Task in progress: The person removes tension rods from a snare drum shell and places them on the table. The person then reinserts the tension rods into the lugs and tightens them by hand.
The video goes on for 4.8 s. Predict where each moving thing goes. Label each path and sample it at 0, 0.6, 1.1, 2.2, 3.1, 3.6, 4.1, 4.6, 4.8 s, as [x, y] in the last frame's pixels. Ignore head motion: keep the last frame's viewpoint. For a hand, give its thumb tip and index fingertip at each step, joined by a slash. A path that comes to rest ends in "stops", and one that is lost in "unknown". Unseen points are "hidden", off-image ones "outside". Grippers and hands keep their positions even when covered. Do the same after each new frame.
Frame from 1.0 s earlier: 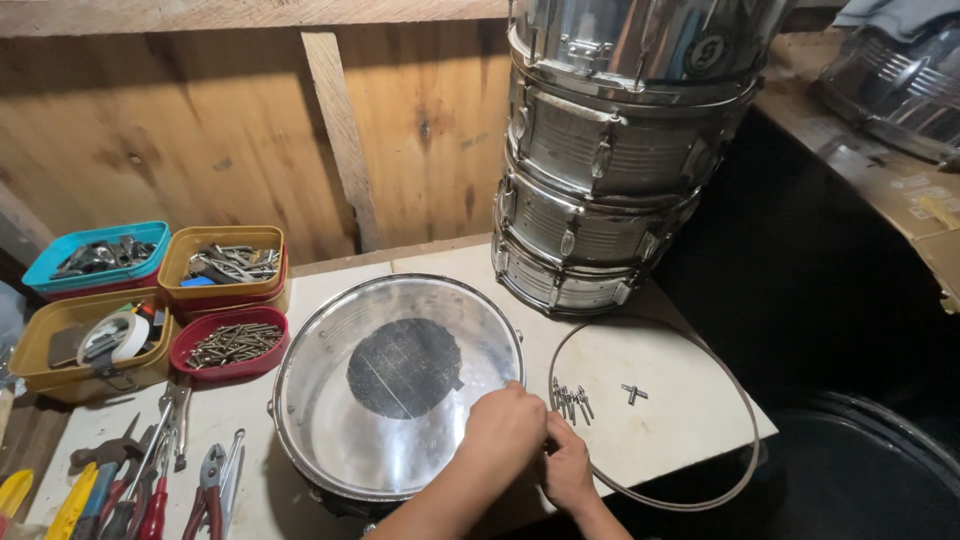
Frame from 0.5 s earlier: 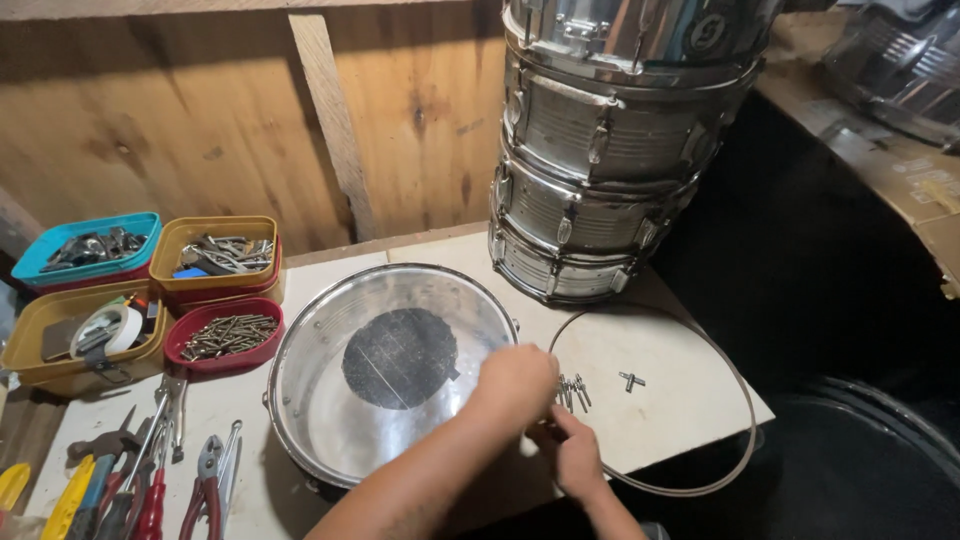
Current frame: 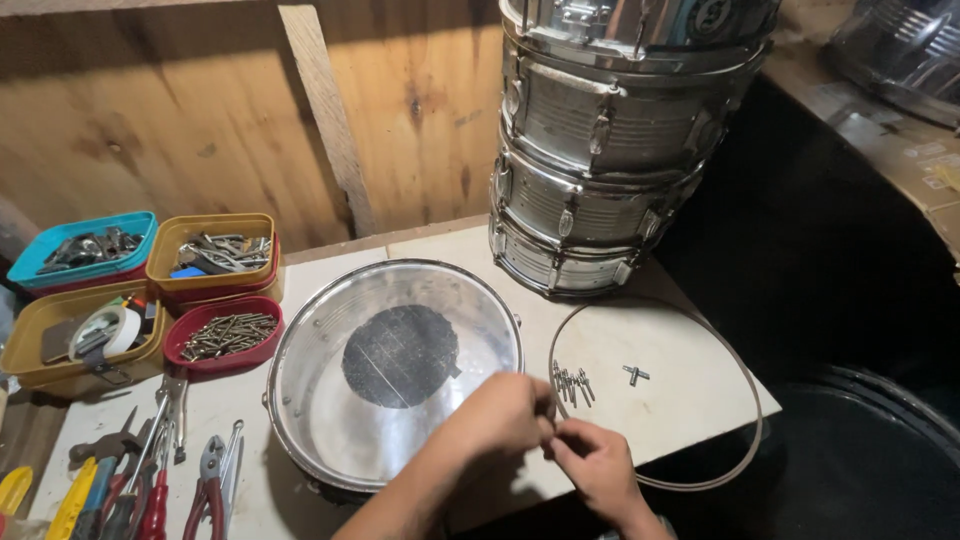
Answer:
snare drum with clear head and black dot: [396, 375] [396, 375] [398, 375] [399, 371] [415, 365] stops
metal tension rod: [550, 430] [554, 465] [606, 423] [588, 387] stops
metal tension rod: hidden hidden hidden [446, 481] [527, 422] [533, 427] [541, 430] stops
left hand: [541, 434]/[544, 428] [554, 481]/[551, 465] [499, 453]/[496, 424] [350, 489]/[326, 461] [452, 441]/[428, 461] [528, 424]/[515, 420] [528, 413]/[526, 412] stops
right hand: [548, 440]/[548, 450] [568, 469]/[568, 482] [605, 426]/[606, 426] [457, 506]/[470, 479] [527, 430]/[529, 424] [527, 440]/[523, 421] [531, 441]/[522, 419] [535, 444]/[528, 419] [528, 437]/[525, 433]

